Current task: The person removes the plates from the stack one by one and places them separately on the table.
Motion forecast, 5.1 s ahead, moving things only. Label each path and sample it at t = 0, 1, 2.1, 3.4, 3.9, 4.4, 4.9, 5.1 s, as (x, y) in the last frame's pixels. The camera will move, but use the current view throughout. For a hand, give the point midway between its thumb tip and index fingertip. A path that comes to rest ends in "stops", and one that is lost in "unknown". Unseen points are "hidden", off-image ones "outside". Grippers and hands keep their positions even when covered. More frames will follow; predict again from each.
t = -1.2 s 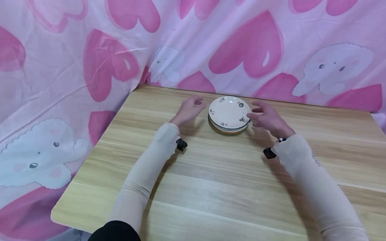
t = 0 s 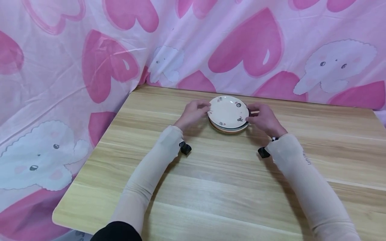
small cream patterned plate: (228, 112) (224, 111) (211, 106) (189, 102) (189, 104) (189, 106) stops
left hand: (211, 106) (211, 111) (196, 107) (176, 105) (176, 105) (176, 108) (174, 106) (173, 106)

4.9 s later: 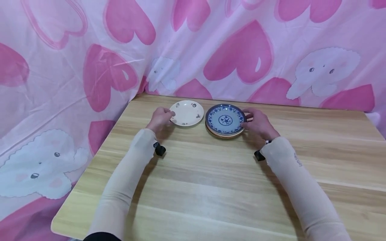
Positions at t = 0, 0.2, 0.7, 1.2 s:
left hand: (171, 112) (171, 112) (170, 107) (173, 102)

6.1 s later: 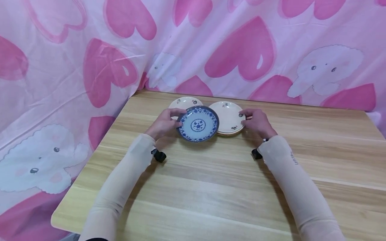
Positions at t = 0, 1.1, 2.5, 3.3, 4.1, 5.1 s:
blue patterned plate: (198, 124) (181, 143) (178, 141) (183, 142) stops
left hand: (184, 119) (172, 130) (168, 130) (171, 118) (203, 116) (202, 118)

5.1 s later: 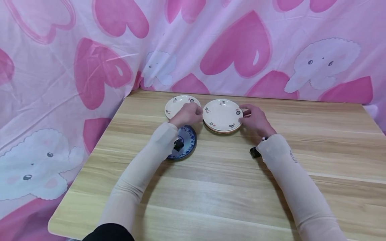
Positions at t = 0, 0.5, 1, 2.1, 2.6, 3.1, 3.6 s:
larger cream patterned plate: (223, 114) (223, 115) (225, 115) (230, 114) (232, 114) (235, 110) (244, 108)
left hand: (198, 117) (203, 113) (204, 116) (206, 119) stops
right hand: (241, 114) (241, 113) (242, 112) (247, 113) (249, 111) (251, 109) (260, 107)

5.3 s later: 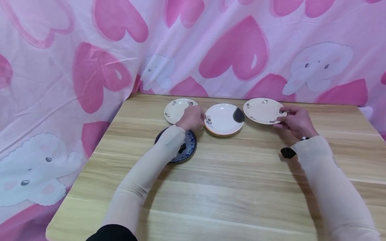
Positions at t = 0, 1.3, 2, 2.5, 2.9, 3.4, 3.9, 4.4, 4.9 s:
right hand: (281, 114) (280, 122) (280, 121) (283, 112) (263, 113) (242, 116) stops

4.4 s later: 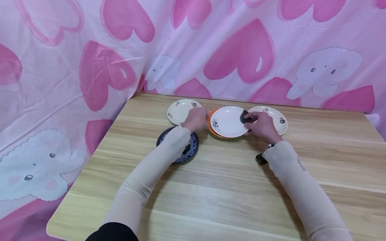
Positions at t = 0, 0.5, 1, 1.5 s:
white plate with black patch: (231, 122) (232, 121) (232, 125) (231, 137)
right hand: (247, 122) (247, 121) (248, 123) (246, 131)

